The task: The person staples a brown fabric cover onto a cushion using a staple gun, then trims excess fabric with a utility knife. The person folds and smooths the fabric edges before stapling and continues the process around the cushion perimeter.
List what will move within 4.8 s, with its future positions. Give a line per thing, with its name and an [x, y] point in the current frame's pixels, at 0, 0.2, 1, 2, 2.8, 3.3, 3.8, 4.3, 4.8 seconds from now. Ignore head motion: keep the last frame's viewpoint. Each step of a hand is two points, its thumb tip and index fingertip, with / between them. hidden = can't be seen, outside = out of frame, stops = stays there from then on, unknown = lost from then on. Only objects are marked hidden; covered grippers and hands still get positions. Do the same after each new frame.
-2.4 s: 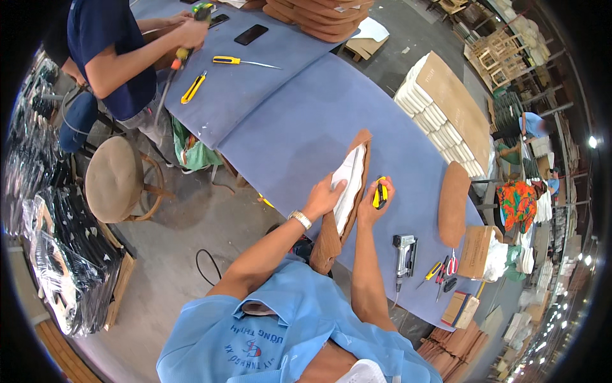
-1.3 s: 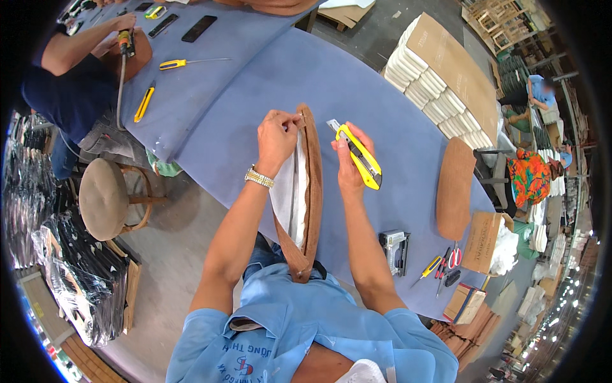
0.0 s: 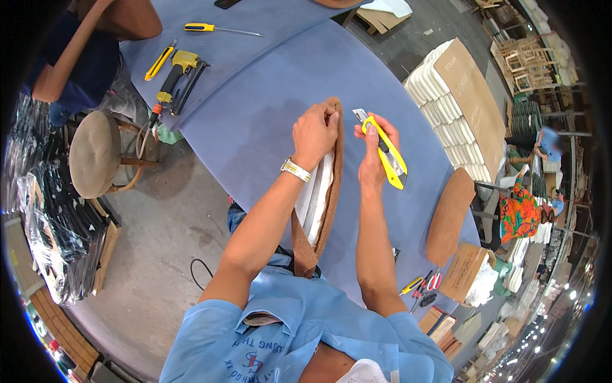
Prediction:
brown fabric-covered cushion with white lining: [319, 191] [320, 189] [322, 187] [324, 188] [328, 189] [331, 193] stops
yellow and black utility knife: [385, 152] [383, 151] [380, 151] [367, 149] [369, 194] [373, 187] [376, 186] [376, 202] [368, 232]
left hand: [338, 115]/[331, 114] [338, 115]/[330, 116] [334, 113]/[331, 120] [337, 114]/[334, 119] [342, 107]/[334, 117] [357, 122]/[347, 125] [359, 142]/[352, 141] [363, 138]/[355, 142] [369, 136]/[362, 141]
right hand: [373, 126]/[374, 116] [372, 125]/[372, 116] [366, 126]/[367, 117] [353, 125]/[355, 119] [358, 170]/[360, 162] [361, 166]/[363, 159] [363, 166]/[365, 158] [363, 181]/[365, 173] [358, 211]/[360, 202]

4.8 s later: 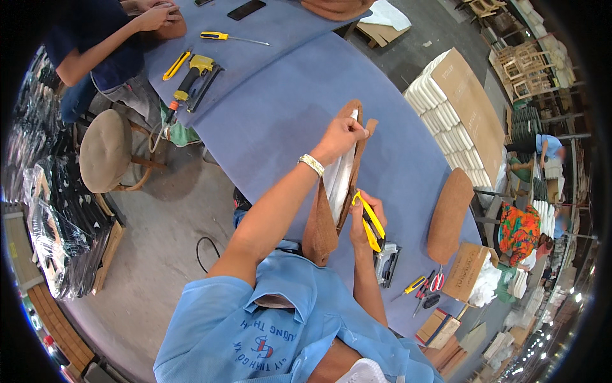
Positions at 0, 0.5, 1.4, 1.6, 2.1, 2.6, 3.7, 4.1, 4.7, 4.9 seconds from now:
brown fabric-covered cushion with white lining: [338, 184] [336, 179] [326, 182] [323, 181] [320, 173] [320, 183] [328, 175] [311, 173] [349, 181] [343, 184]
yellow and black utility knife: [369, 221] [369, 221] [359, 256] [360, 256] [355, 259] [358, 281] [412, 255] [401, 236] stops
thin brown and white fabric strip: [366, 135] [363, 162] [360, 173] [349, 199] [345, 200] [350, 200] [367, 183] [331, 179] [355, 202] [309, 236]
left hand: [368, 132]/[362, 137] [359, 170]/[355, 164] [351, 180]/[348, 177] [318, 247]/[317, 242] [345, 204]/[336, 195] [350, 197]/[342, 196] [361, 185]/[356, 181] [320, 176]/[316, 174] [338, 204]/[335, 198] [302, 232]/[303, 227]
right hand: [359, 201]/[361, 193] [357, 200]/[360, 193] [343, 236]/[346, 227] [342, 233]/[345, 225] [339, 233]/[343, 224] [337, 255]/[343, 247] [399, 256]/[410, 257] [349, 217]/[351, 214] [381, 212]/[385, 206] [329, 224]/[323, 208]

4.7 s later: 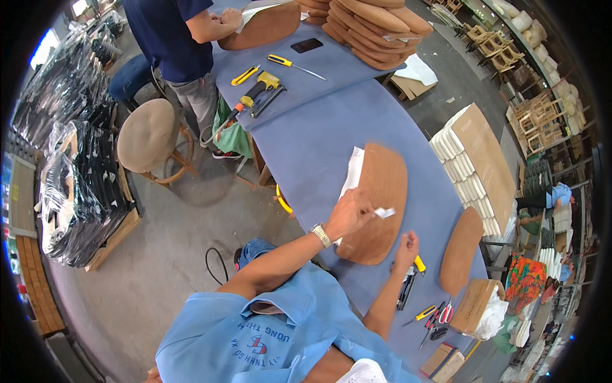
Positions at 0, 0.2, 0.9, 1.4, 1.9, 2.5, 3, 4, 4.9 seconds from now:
brown fabric-covered cushion with white lining: [376, 202] [370, 204] [370, 204] [370, 204] [370, 204] [366, 204] [373, 203] [371, 215] [416, 199]
thin brown and white fabric strip: [383, 213] [342, 236] [236, 275] hidden hidden hidden hidden hidden hidden
left hand: [369, 213]/[366, 208] [336, 232]/[338, 228] [208, 286]/[205, 279] [195, 288]/[194, 281] [259, 248]/[259, 238] [357, 191]/[340, 178] [353, 185]/[345, 186] [348, 220]/[353, 193] [393, 182]/[384, 160]
right hand: [401, 232]/[404, 229] [361, 227]/[356, 215] [240, 275]/[237, 271] [287, 240]/[300, 236] [368, 292]/[370, 288] [393, 254]/[390, 252] [386, 216]/[393, 213] [402, 207]/[404, 202] [480, 178]/[462, 156]

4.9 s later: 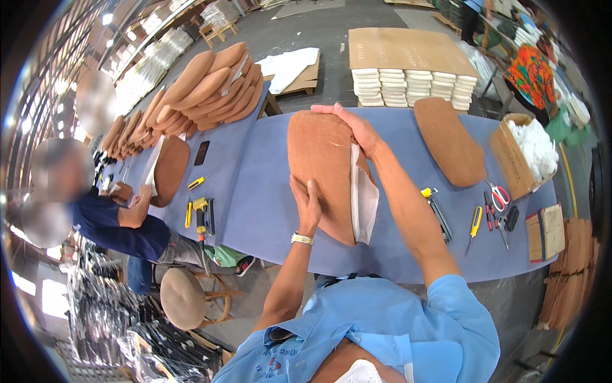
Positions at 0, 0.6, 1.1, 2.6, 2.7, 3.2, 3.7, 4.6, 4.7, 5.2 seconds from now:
brown fabric-covered cushion with white lining: [330, 175] [294, 201] [283, 212] [323, 250] [322, 252] [339, 255] [339, 251] [364, 260] [364, 252] [326, 251]
left hand: [310, 182]/[294, 173] [251, 172]/[239, 148] [245, 200]/[245, 179] [268, 286]/[279, 291] [274, 284]/[279, 295] [363, 212]/[369, 196] [363, 213]/[364, 200] [381, 216]/[384, 207] [382, 213]/[385, 203] [275, 255]/[271, 244]
right hand: [334, 103]/[311, 108] [278, 154]/[259, 151] [319, 229]/[312, 218] [366, 186]/[361, 188] [366, 187]/[361, 186] [378, 186]/[367, 186] [378, 196]/[373, 192] [387, 210]/[390, 205] [384, 210]/[386, 203] [356, 202]/[360, 194]

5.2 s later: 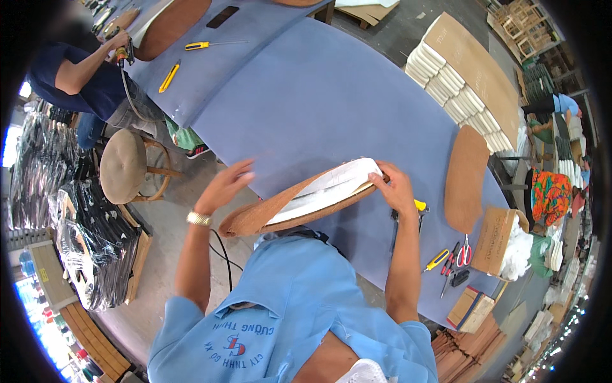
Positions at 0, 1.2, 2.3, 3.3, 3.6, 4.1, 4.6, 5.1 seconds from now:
brown fabric-covered cushion with white lining: [306, 199] [353, 172] [348, 182] [354, 182] [354, 193] [345, 197] [335, 189] [334, 178]
left hand: [252, 177]/[252, 160] [301, 170]/[277, 144] [273, 171]/[268, 162] [273, 174]/[268, 169] [283, 173]/[280, 166] [287, 195]/[285, 181] [261, 189]/[267, 174] [256, 157]/[256, 147]
right hand: [369, 175]/[374, 168] [318, 167]/[312, 142] [295, 171]/[297, 162] [283, 173]/[284, 164] [296, 174]/[296, 165] [425, 210]/[429, 209] [429, 202]/[427, 195] [275, 173]/[269, 152]

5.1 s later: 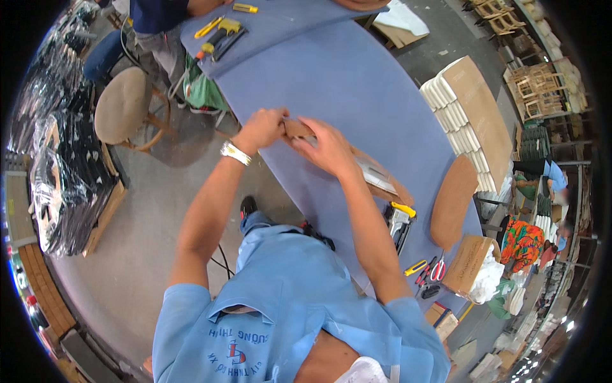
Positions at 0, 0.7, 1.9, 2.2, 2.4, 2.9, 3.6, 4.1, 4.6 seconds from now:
brown fabric-covered cushion with white lining: [352, 163] [322, 148] [337, 180] [335, 178] [333, 180] [331, 194] [336, 192] stops
left hand: [283, 124]/[285, 115] [294, 119]/[299, 110] [278, 157]/[269, 145] [264, 157]/[264, 146] [269, 163]/[269, 153] [269, 155]/[271, 148] [270, 152]/[266, 148] stops
right hand: [301, 142]/[301, 122] [312, 132]/[311, 123] [290, 157]/[289, 151] [274, 159]/[270, 153] [277, 163]/[275, 157] [274, 164]/[268, 156] [275, 154]/[277, 148] stops

